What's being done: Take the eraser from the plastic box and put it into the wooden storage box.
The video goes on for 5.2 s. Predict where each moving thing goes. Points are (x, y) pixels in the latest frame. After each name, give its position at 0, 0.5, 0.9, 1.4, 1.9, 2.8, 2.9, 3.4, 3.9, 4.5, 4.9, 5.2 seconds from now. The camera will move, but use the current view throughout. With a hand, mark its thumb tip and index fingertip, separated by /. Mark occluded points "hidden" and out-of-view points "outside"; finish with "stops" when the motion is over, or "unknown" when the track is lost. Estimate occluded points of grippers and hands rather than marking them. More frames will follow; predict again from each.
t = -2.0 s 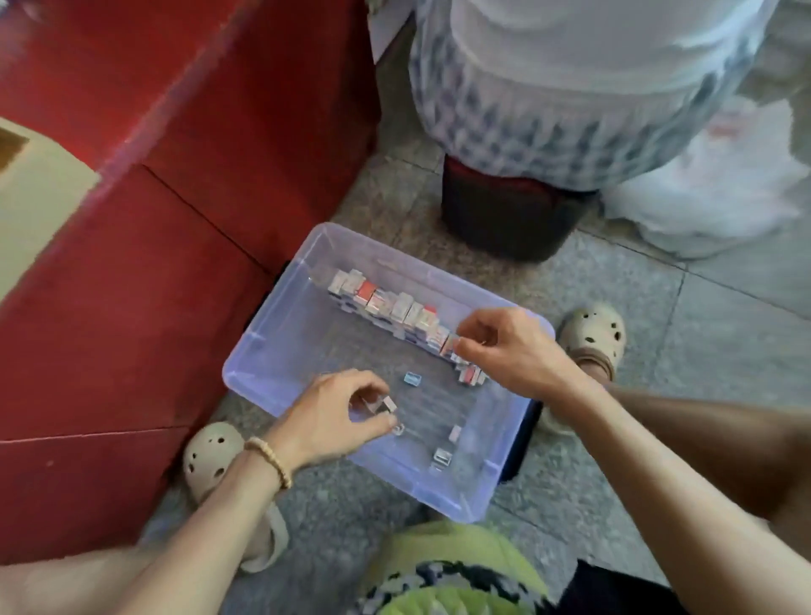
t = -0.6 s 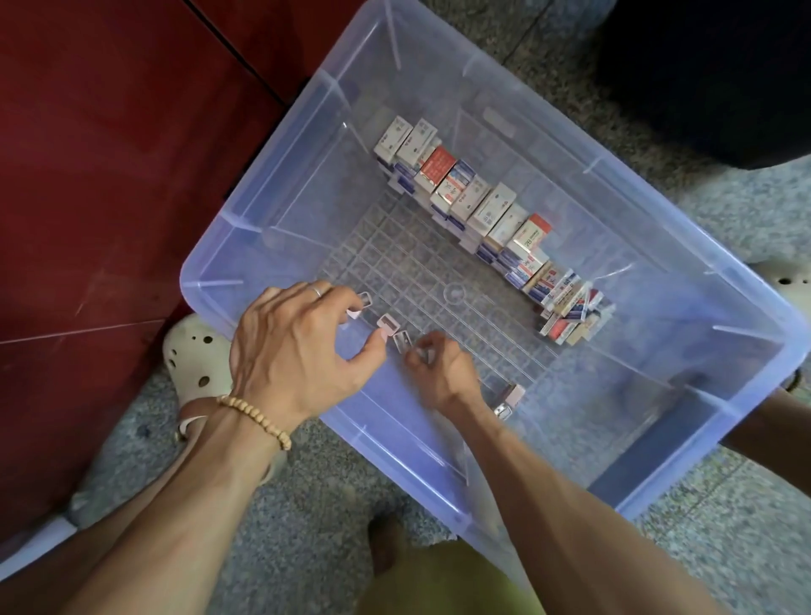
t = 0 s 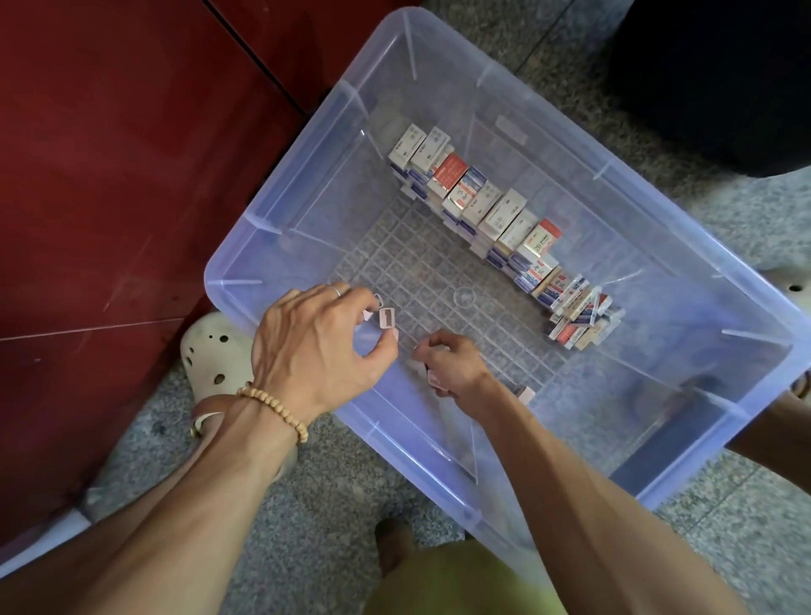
pale grey-blue pencil sharpener: hidden (403, 306) (34, 374) hidden hidden hidden hidden hidden hidden hidden hidden hidden
light blue pencil sharpener: hidden (435, 332) (204, 426) hidden hidden hidden hidden hidden hidden hidden hidden hidden
pink pencil sharpener: hidden (482, 367) (322, 486) hidden hidden hidden hidden hidden hidden hidden hidden hidden
left hand: (393, 329)/(376, 320) (430, 347)/(407, 269) (161, 428)/(92, 299) unknown
right hand: (418, 356)/(418, 353) (397, 335)/(386, 287) (35, 401)/(38, 342) unknown

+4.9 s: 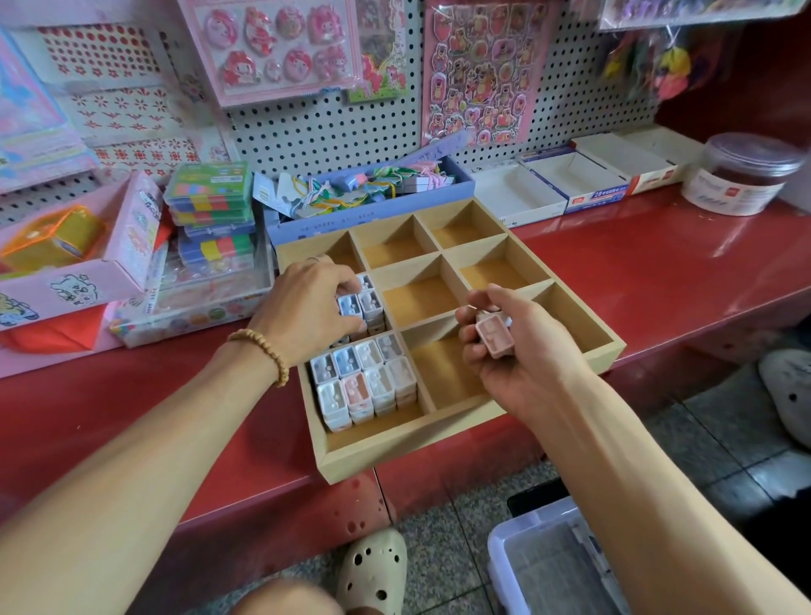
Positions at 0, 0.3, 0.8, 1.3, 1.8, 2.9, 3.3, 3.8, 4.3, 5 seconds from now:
pink pencil sharpener: (494, 335) (487, 338) (472, 357) (321, 314) (331, 314) stops
off-white pencil sharpener: hidden hidden hidden (492, 347) (469, 336) (362, 305) (298, 314) (311, 326) stops
grey-blue pencil sharpener: hidden hidden hidden (512, 373) (494, 375) (413, 363) (425, 296) (412, 271) (412, 272) (335, 250)
left hand: (368, 322)/(360, 286) (384, 304)/(366, 272) (469, 380)/(493, 335) (332, 328)/(332, 297) (343, 326)/(339, 289) (379, 321)/(369, 293) (313, 326)/(316, 293) (313, 332)/(320, 315) (312, 331)/(306, 333) (358, 279)/(354, 250)
right hand: (479, 290)/(467, 301) (475, 290)/(462, 303) (477, 303)/(457, 319) (497, 348)/(478, 333) (465, 309)/(448, 332) (377, 310)/(362, 324) (417, 297)/(396, 272) (397, 270)/(398, 269) (398, 272)/(399, 272) (347, 262)/(349, 264)

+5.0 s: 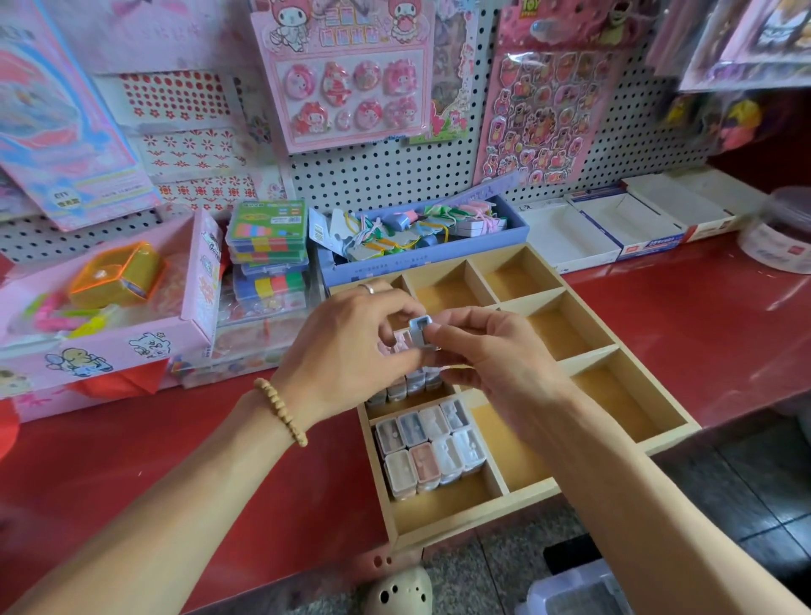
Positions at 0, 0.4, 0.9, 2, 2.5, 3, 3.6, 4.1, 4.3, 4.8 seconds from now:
grey-blue pencil sharpener: (421, 331) (407, 309) (381, 298) hidden (404, 297) stops
left hand: (436, 354)/(428, 319) (412, 331)/(410, 298) (393, 309)/(390, 286) (480, 343)/(477, 328) outside outside outside outside outside outside
right hand: (421, 331)/(422, 332) (400, 307)/(403, 306) (459, 273)/(456, 279) (535, 291)/(534, 291) outside/(806, 505) outside outside outside outside outside

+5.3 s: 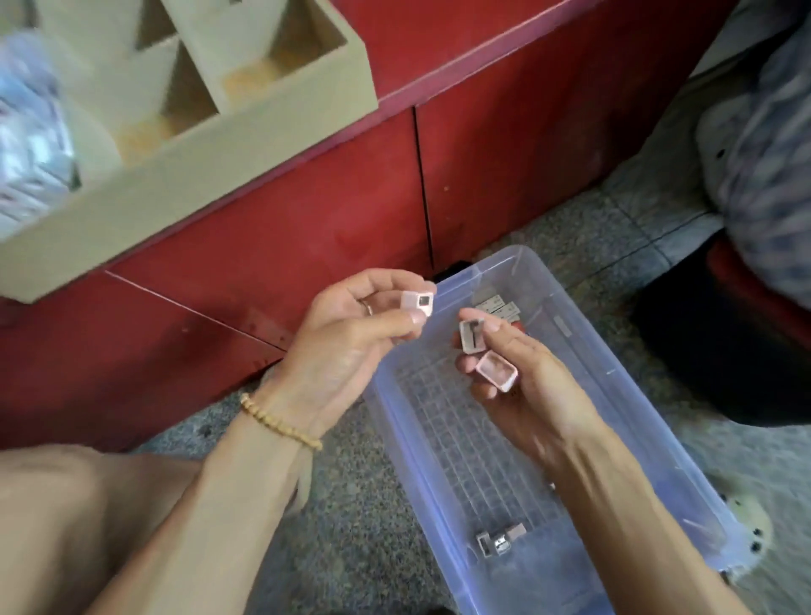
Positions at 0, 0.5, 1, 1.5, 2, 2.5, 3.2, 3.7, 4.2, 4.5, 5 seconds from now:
pink pencil sharpener: (417, 303) (374, 105) outside (12, 27) hidden hidden hidden (4, 19) stops
grey pencil sharpener: (473, 335) (465, 148) outside outside outside outside outside outside (2, 42) hidden hidden
pink pencil sharpener: (497, 370) (463, 134) outside outside outside outside outside outside outside outside outside
left hand: (425, 322)/(427, 290) (401, 153)/(400, 80) outside (37, 47)/(23, 21) (29, 26)/(32, 16) outside outside outside (17, 42)/(11, 22) outside outside
right hand: (479, 326)/(454, 317) (459, 133)/(422, 137) outside outside outside outside outside outside outside outside outside

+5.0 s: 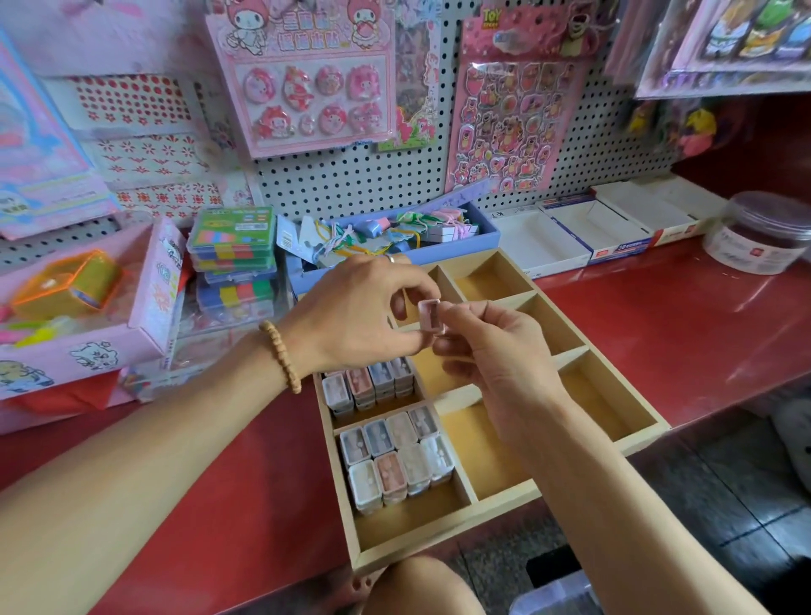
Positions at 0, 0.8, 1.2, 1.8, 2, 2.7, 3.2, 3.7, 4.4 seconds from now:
pink pencil sharpener: (431, 316) (355, 294) (325, 316) (323, 315) (325, 319) (337, 334) stops
left hand: (438, 335)/(437, 310) (368, 305)/(368, 285) (337, 331)/(335, 307) (332, 320)/(329, 307) (359, 303)/(351, 301) outside outside outside outside
right hand: (432, 305)/(438, 316) (397, 289)/(394, 298) (457, 281)/(451, 288) (444, 287)/(441, 295) (461, 284)/(457, 292) outside outside outside outside

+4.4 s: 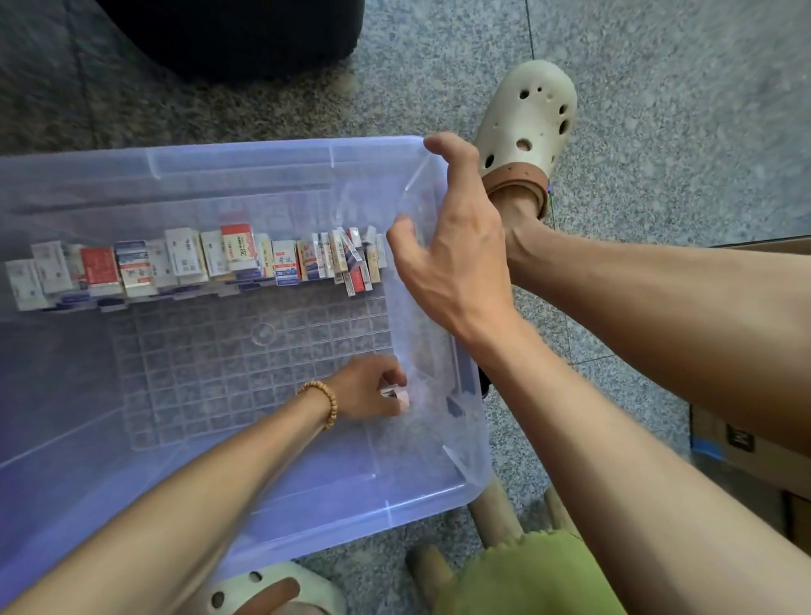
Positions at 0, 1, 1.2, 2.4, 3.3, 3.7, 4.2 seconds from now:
pale pink pencil sharpener: (400, 398) (229, 310) (38, 340) hidden hidden hidden hidden
left hand: (404, 401)/(402, 386) (223, 339)/(260, 279) outside/(94, 295) unknown
right hand: (407, 215)/(429, 142) (267, 296)/(251, 263) (85, 381)/(36, 315) unknown

